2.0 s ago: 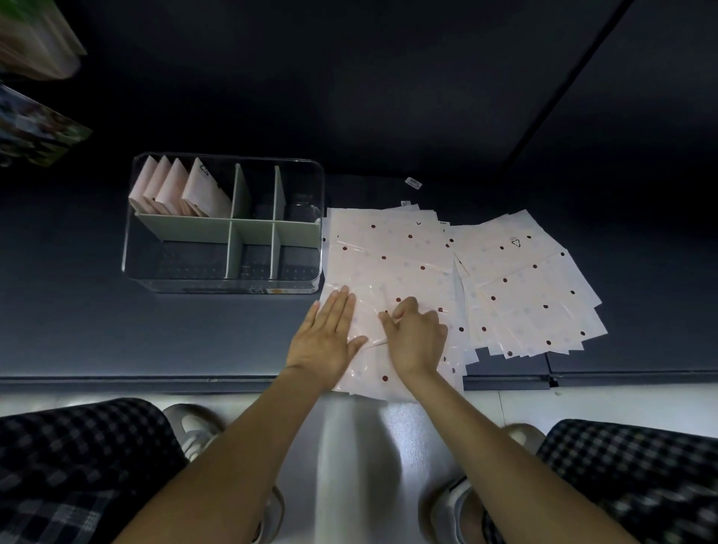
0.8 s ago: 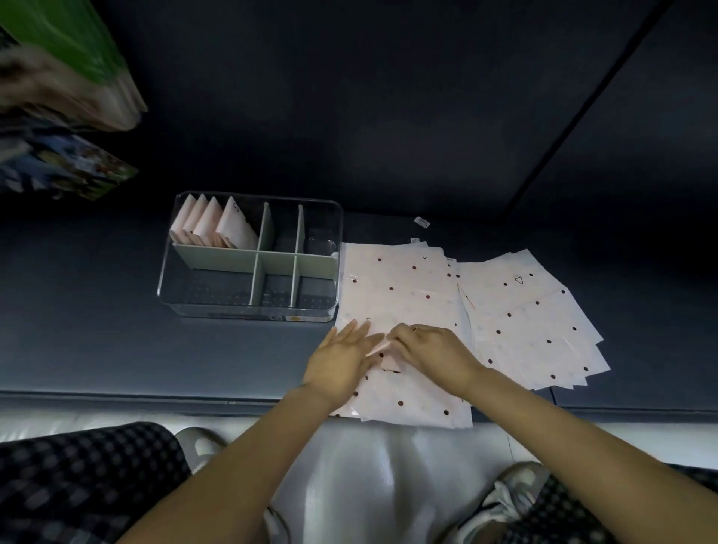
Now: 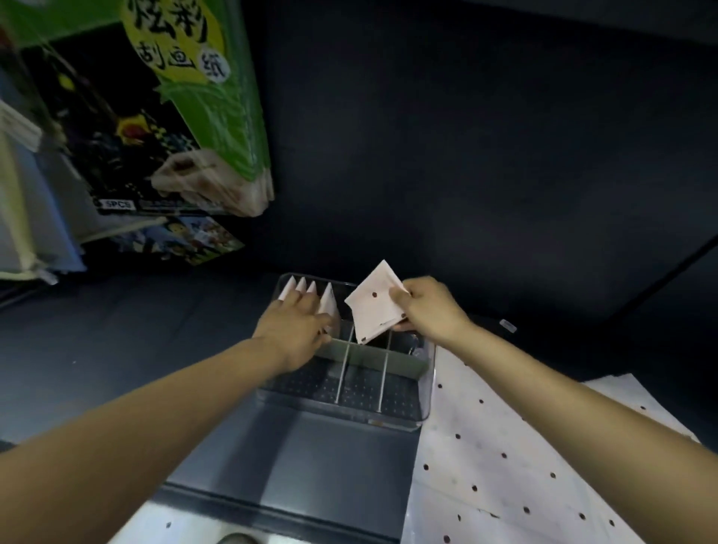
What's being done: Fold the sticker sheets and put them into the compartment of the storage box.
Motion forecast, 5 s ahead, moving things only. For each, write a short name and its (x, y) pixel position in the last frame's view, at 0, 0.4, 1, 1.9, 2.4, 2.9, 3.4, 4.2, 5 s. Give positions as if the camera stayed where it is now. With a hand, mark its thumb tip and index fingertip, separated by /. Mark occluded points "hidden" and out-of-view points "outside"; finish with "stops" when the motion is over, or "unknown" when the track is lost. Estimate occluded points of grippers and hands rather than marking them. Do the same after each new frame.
pink polka-dot sheet: (376, 302) (326, 297) (324, 313) stops
pink polka-dot sheet: hidden hidden (477, 514) outside (554, 488) (562, 505) outside outside outside
left hand: (329, 332)/(333, 318) (302, 316)/(306, 307) (302, 328)/(314, 305) outside (507, 495)/(518, 458) (530, 503)/(517, 470) (590, 509)/(587, 493) outside (598, 534)/(611, 538)
right hand: (394, 289)/(390, 307) (339, 301)/(338, 303) (364, 357)/(354, 341) outside (563, 439)/(556, 437) (585, 483)/(580, 459) (598, 508)/(613, 484) (627, 523)/(629, 524) outside

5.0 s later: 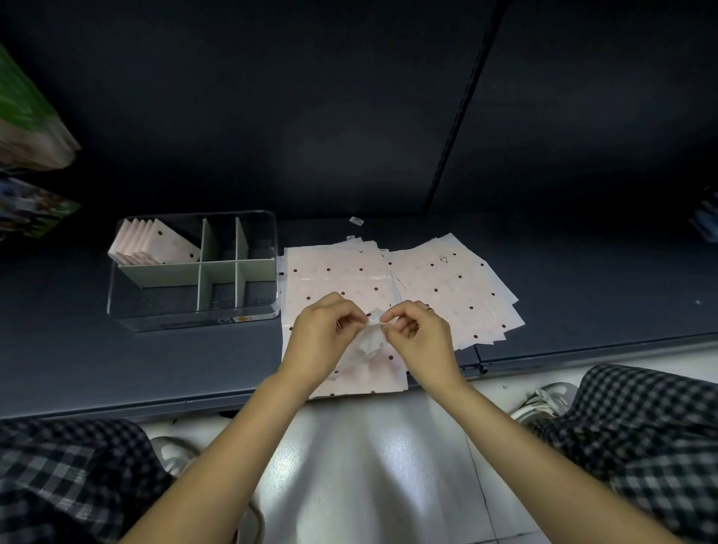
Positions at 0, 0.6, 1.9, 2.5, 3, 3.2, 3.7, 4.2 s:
pink polka-dot sheet: (368, 353) (358, 344) (354, 355) (365, 323) (344, 332) (347, 339) (348, 345) (345, 355)
left hand: (359, 323)/(365, 322) (313, 348)/(323, 348) (372, 321)/(370, 311) (361, 302)/(365, 297) (354, 379)/(340, 351) (352, 394)/(338, 364) (345, 400)/(336, 362) (330, 377)/(322, 376)
right hand: (385, 327)/(381, 324) (400, 310)/(394, 311) (369, 338)/(372, 345) (390, 313)/(397, 327) (386, 300)/(393, 307) (383, 305)/(396, 301) (371, 394)/(371, 348) (397, 369)/(388, 364)

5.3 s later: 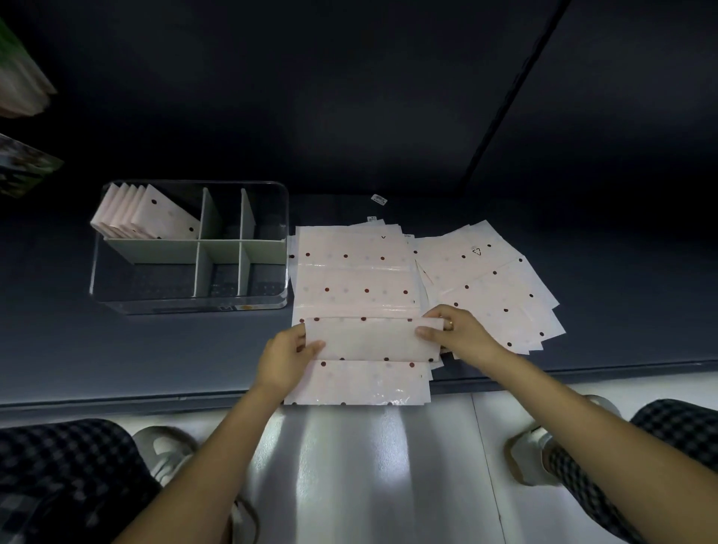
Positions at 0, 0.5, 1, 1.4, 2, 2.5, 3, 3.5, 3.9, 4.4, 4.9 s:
pink polka-dot sheet: (370, 339) (372, 339) (360, 338) (366, 336) (376, 344) (357, 362) (356, 343) stops
left hand: (320, 342)/(319, 341) (364, 353)/(352, 310) (359, 357)/(345, 313) (359, 357)/(344, 314) (362, 375)/(357, 328) (321, 390)/(335, 371) (331, 365)/(328, 375) (334, 355)/(323, 341) (357, 384)/(349, 334) (357, 387)/(348, 334) (352, 376)/(350, 331)
right hand: (415, 327)/(419, 326) (421, 322)/(432, 334) (360, 360)/(374, 318) (401, 327)/(404, 304) (392, 340)/(402, 336) (402, 374)/(392, 380) (364, 360)/(374, 367) (366, 342)/(382, 358) (369, 344)/(375, 349) (374, 395)/(373, 367) (389, 384)/(378, 378)

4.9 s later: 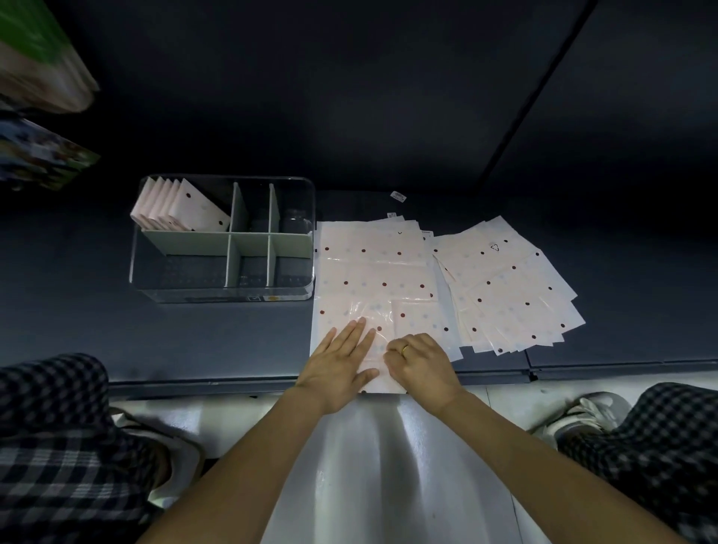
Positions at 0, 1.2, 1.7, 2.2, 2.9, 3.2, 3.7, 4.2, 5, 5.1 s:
pink polka-dot sheet: (376, 334) (225, 192) (202, 201) (201, 210) stops
pink polka-dot sheet: hidden hidden hidden (352, 346) (386, 355) (408, 344) (386, 309) (374, 320) (383, 334) (383, 334)
left hand: (375, 365)/(373, 323) (176, 221)/(182, 211) (162, 208)/(171, 200) (221, 230)/(224, 224) (338, 373)/(341, 373) (353, 320)/(360, 321) (372, 371)/(372, 330) (372, 384)/(373, 338) (361, 376)/(364, 340) (364, 373)/(363, 341)
right hand: (411, 375)/(400, 368) (222, 178)/(224, 181) (184, 222)/(188, 216) (314, 283)/(309, 262) (437, 378)/(434, 375) (461, 337)/(457, 342) (439, 272)/(431, 278) (380, 346)/(376, 324) (409, 359)/(413, 353) (409, 357)/(414, 354)

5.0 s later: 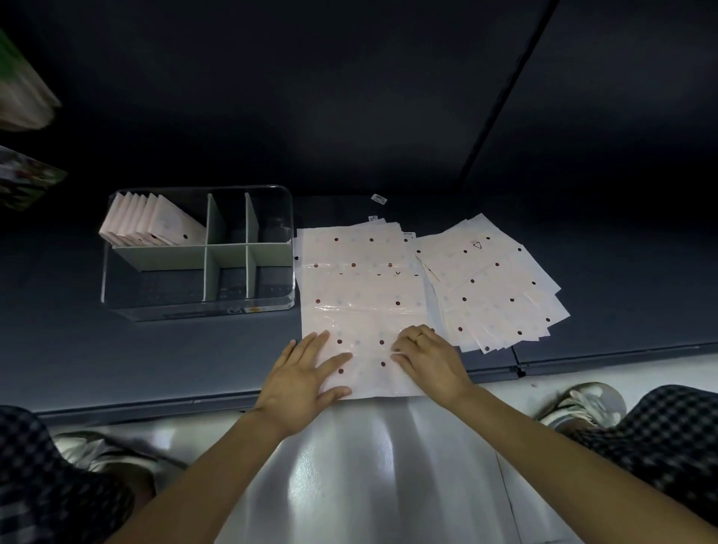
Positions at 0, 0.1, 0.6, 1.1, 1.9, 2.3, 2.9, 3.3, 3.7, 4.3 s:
pink polka-dot sheet: (368, 340) (367, 339) (370, 342) (386, 345) (392, 352) (391, 356) (404, 360) (393, 373) (363, 368) (354, 340)
left hand: (347, 384)/(349, 346) (351, 381)/(348, 348) (329, 355)/(335, 343) (332, 350)/(326, 330) (384, 405)/(376, 349) (379, 406)/(377, 348) (367, 407)/(377, 387) (368, 399)/(392, 370) (332, 402)/(354, 373) (331, 359)/(329, 365)
right hand: (396, 363)/(400, 357) (396, 361)/(401, 359) (405, 350)/(401, 354) (420, 325)/(420, 331) (363, 371)/(367, 334) (418, 384)/(433, 339) (430, 378)/(431, 387) (421, 392)/(408, 366) (400, 396)/(379, 381) (366, 349)/(387, 367)

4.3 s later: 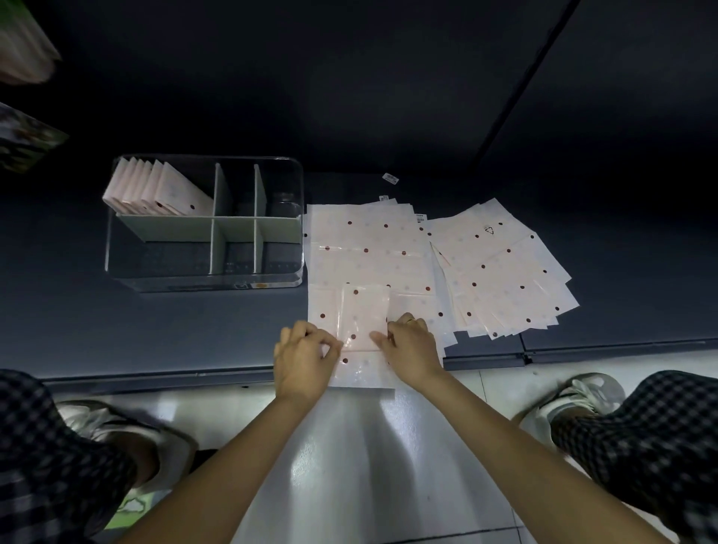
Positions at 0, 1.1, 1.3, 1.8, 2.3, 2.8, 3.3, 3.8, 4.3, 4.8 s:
pink polka-dot sheet: (362, 320) (354, 315) (359, 314) (360, 315) (277, 201) (195, 172) (177, 186) (190, 193) stops
pink polka-dot sheet: hidden hidden hidden hidden (374, 324) (374, 324) (374, 324) (374, 324) (381, 345) (381, 277)
left hand: (338, 338)/(335, 344) (359, 358)/(346, 308) (358, 361)/(345, 309) (358, 344)/(350, 304) (250, 207)/(244, 206) (158, 199)/(168, 198) (152, 206)/(159, 195) (312, 301)/(323, 290) (335, 376)/(344, 372) (349, 304)/(357, 271)
right hand: (373, 330)/(395, 348) (354, 335)/(363, 293) (359, 339)/(374, 290) (404, 361)/(383, 344) (303, 201)/(303, 204) (205, 157)/(208, 167) (182, 188)/(185, 209) (390, 338)/(387, 317) (432, 367)/(426, 368) (418, 236)/(412, 240)

